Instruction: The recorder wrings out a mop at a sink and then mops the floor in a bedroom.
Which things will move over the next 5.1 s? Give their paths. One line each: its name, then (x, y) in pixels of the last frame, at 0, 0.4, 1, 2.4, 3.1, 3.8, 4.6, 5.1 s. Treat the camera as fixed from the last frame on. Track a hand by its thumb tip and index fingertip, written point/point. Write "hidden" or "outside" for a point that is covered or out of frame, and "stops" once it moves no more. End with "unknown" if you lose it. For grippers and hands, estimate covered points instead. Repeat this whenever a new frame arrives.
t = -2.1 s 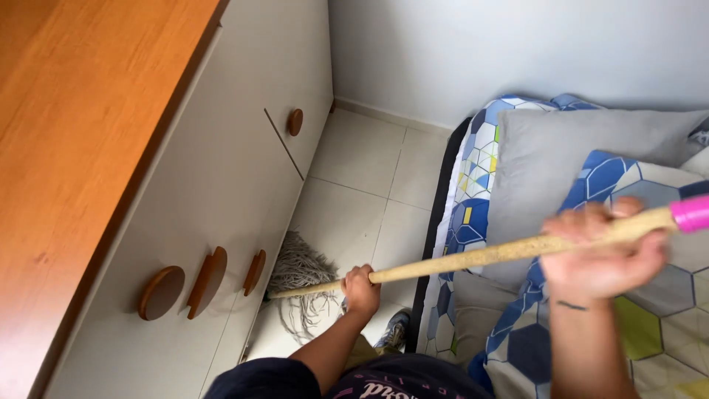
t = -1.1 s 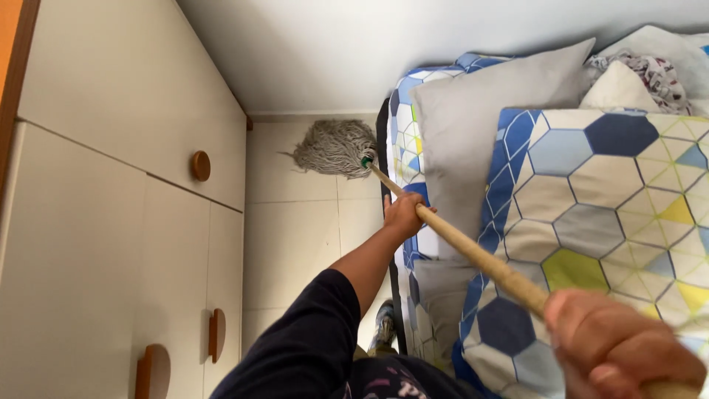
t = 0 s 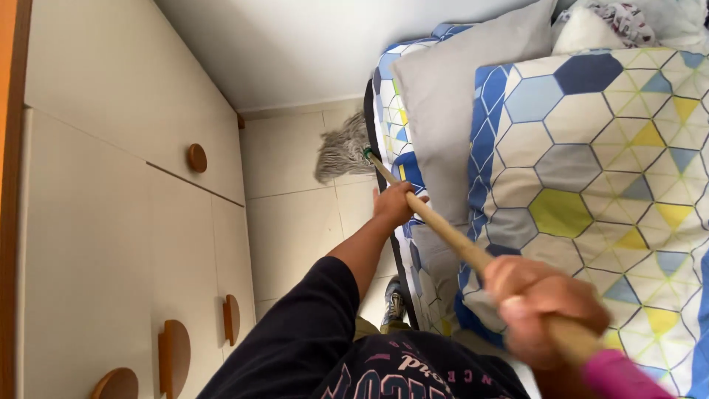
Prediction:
string mop with wooden handle and pink tip: (418, 206) (402, 238) (476, 327) (383, 378) (299, 223) (359, 357) (462, 298) outside
left hand: (431, 202)/(416, 199) (402, 246)/(392, 236) (454, 301)/(448, 289) (373, 341)/(372, 340) (317, 204)/(307, 205) (351, 330)/(349, 330) (451, 257)/(438, 252) outside

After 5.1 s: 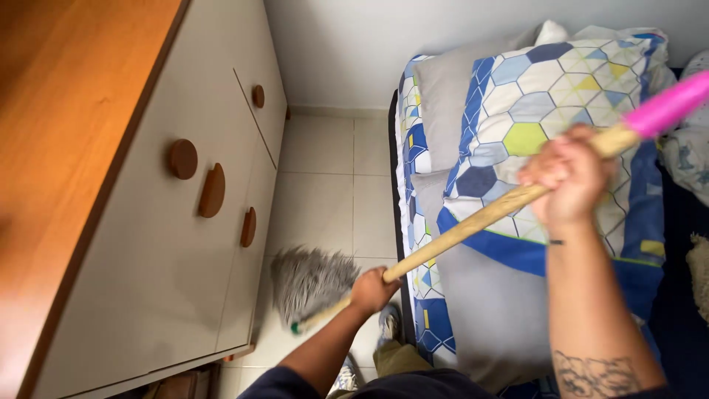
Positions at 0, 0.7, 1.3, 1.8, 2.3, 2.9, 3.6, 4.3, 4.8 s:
string mop with wooden handle and pink tip: (399, 269) (443, 257) (481, 294) outside outside (393, 305) outside (347, 388) outside
left hand: (401, 283)/(389, 280) (416, 248)/(411, 254) (467, 286)/(461, 281) outside outside (393, 281)/(379, 274) outside (345, 393)/(340, 393) outside
right hand: (564, 140)/(573, 154) (637, 212)/(648, 228) outside (600, 300)/(605, 321) (580, 327)/(589, 336) outside (436, 359)/(446, 356) unknown

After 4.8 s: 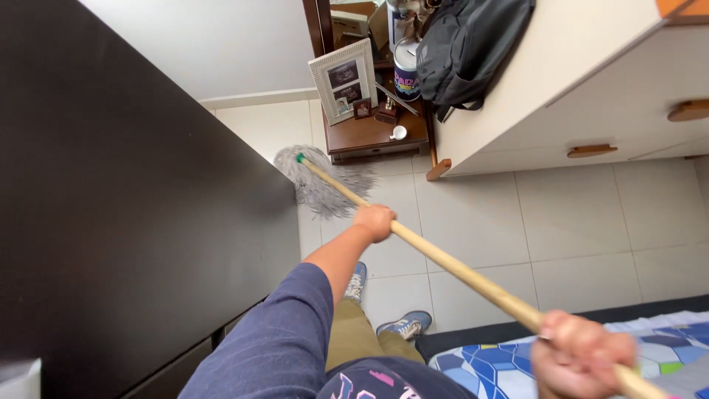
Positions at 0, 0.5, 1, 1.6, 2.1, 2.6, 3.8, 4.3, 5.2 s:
string mop with wooden handle and pink tip: (402, 232) (344, 180) (362, 115) (288, 60) (284, 38) (339, 51) (442, 345) outside outside
left hand: (389, 227)/(390, 227) (351, 183)/(342, 182) (363, 136)/(363, 134) (295, 97)/(293, 98) (296, 69)/(293, 75) (361, 85)/(358, 84) (434, 321)/(430, 324) (549, 393)/(550, 386) outside
right hand: (607, 357)/(594, 365) (508, 236)/(498, 252) (563, 89)/(557, 115) outside outside outside outside outside outside

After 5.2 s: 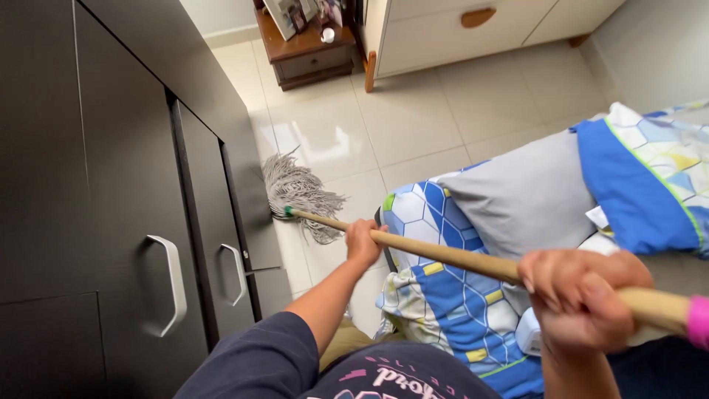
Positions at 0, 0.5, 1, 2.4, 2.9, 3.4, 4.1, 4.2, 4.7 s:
string mop with wooden handle and pink tip: (387, 238) (429, 215) (324, 159) (413, 155) (477, 157) (426, 202) (444, 332) (438, 346) outside
left hand: (390, 226)/(379, 233) (423, 217)/(422, 215) (337, 161)/(325, 156) (425, 151)/(415, 160) (485, 161)/(472, 164) (424, 211)/(419, 213) (429, 287)/(419, 291) (425, 292)/(413, 293) outside
right hand: (596, 280)/(599, 299) (624, 315)/(633, 323) (391, 211)/(401, 215) (538, 178)/(553, 186) unknown

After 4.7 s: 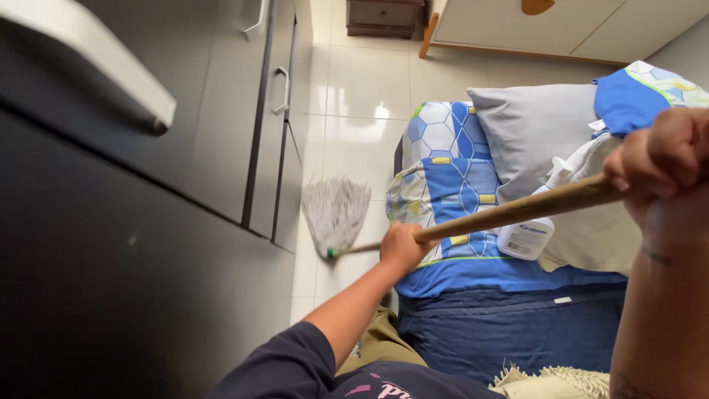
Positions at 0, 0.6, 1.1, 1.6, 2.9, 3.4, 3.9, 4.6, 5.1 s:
string mop with wooden handle and pink tip: (432, 234) (410, 246) (424, 272) (448, 378) outside (378, 362) (414, 373) outside outside
left hand: (439, 239)/(423, 240) (411, 235)/(402, 242) (435, 278)/(420, 265) outside outside (386, 381)/(375, 365) outside outside outside
right hand: outside/(690, 177) (553, 377)/(573, 380) outside outside outside outside outside outside outside

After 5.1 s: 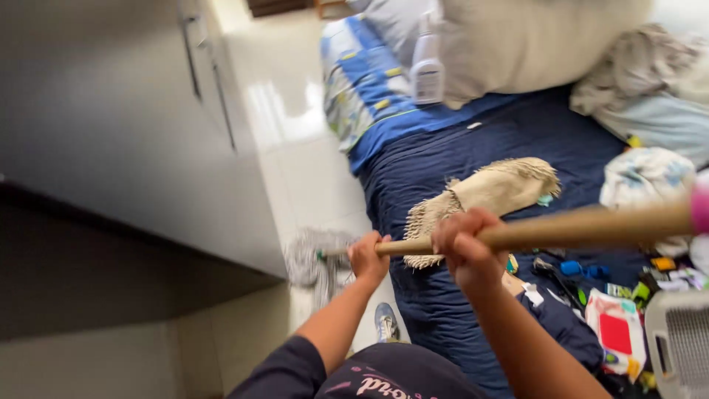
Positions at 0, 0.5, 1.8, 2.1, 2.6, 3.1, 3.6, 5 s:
string mop with wooden handle and pink tip: (390, 248) (395, 212) (137, 333) (85, 356) (302, 333) (302, 333) hidden hidden
left hand: (387, 239)/(379, 247) (392, 212)/(381, 214) (125, 363)/(127, 379) (79, 383)/(72, 391) (258, 353)/(252, 353) (376, 324)/(371, 316) (457, 381)/(452, 369) outside
right hand: (456, 242)/(465, 250) (456, 184)/(460, 194) outside (134, 397)/(137, 363) (267, 335)/(271, 314) (513, 398)/(514, 394) outside outside

